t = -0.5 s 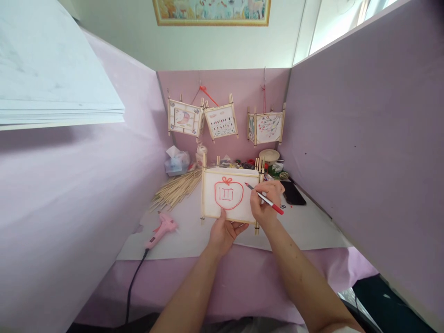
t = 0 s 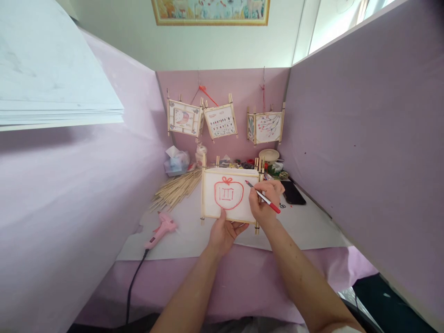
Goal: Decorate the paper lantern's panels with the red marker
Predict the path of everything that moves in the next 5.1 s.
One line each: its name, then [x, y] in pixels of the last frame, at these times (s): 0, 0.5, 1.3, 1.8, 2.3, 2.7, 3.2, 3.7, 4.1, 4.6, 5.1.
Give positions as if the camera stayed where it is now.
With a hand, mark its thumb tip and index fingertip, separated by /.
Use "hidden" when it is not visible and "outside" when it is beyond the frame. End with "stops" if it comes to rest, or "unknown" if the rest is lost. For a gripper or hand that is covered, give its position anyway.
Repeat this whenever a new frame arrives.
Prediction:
right hand: [253, 190]/[255, 190] [253, 192]/[255, 193] [257, 189]/[259, 189] [256, 194]/[257, 193] [257, 194]/[258, 193] [257, 195]/[258, 194] [257, 195]/[257, 194] [257, 194]/[257, 193] [262, 193]/[264, 191] [256, 196]/[259, 195] [262, 193]/[263, 193]

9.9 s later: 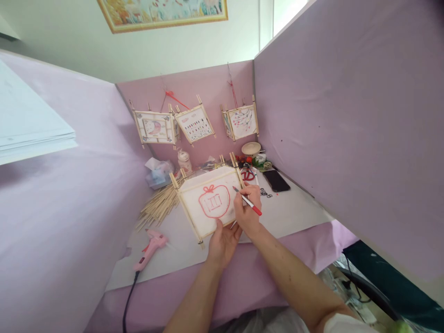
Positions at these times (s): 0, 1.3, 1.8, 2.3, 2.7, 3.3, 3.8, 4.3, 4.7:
red marker: [248, 202] [253, 205] [259, 192] [248, 188] [245, 187] [246, 188] [248, 188] stops
right hand: [239, 195]/[239, 197] [243, 197]/[244, 198] [247, 185]/[245, 182] [235, 182]/[235, 182] [233, 182]/[233, 182] [235, 182]/[235, 183] [236, 183]/[237, 184] stops

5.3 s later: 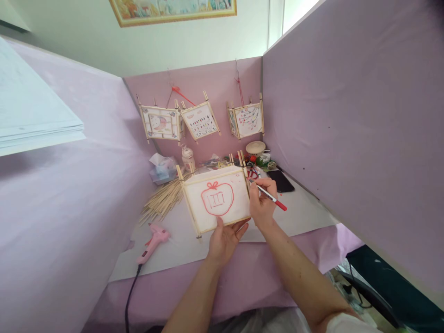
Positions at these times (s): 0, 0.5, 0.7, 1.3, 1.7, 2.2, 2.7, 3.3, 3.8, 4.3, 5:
red marker: [268, 194] [259, 194] [258, 193] [258, 194] [259, 195] [259, 196] [265, 197] [259, 195] stops
right hand: [254, 186]/[255, 185] [248, 187]/[248, 184] [247, 187]/[247, 184] [247, 188]/[247, 185] [248, 188]/[248, 187] [247, 189]/[248, 189] [252, 190]/[253, 187] [247, 189]/[247, 187] [244, 188]/[245, 187] [245, 189]/[245, 188] [246, 190]/[246, 190]

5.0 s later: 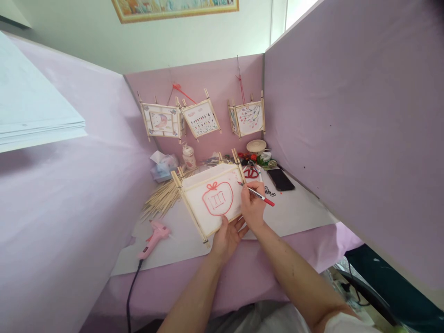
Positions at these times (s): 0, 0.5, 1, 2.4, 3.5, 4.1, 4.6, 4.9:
red marker: [257, 194] [260, 195] [268, 187] [244, 182] stops
left hand: [224, 213]/[240, 206] [223, 212]/[240, 205] [214, 212]/[235, 204] stops
right hand: [246, 188]/[246, 188] [247, 189]/[248, 190] [251, 180]/[252, 178] [229, 180]/[233, 183] stops

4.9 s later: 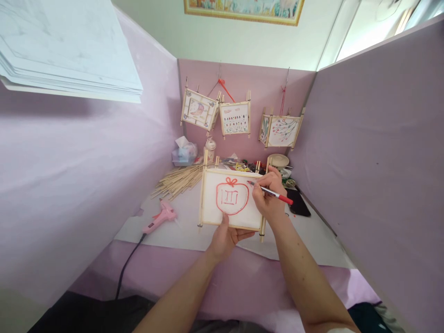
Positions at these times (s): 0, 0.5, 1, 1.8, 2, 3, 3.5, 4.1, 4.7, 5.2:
red marker: [271, 192] [276, 197] [273, 195] [274, 194] [273, 194] [277, 201] stops
right hand: [256, 186]/[260, 190] [259, 188]/[264, 194] [257, 188]/[261, 193] [259, 187]/[263, 193] [259, 187]/[262, 192] [261, 192]/[265, 198] stops

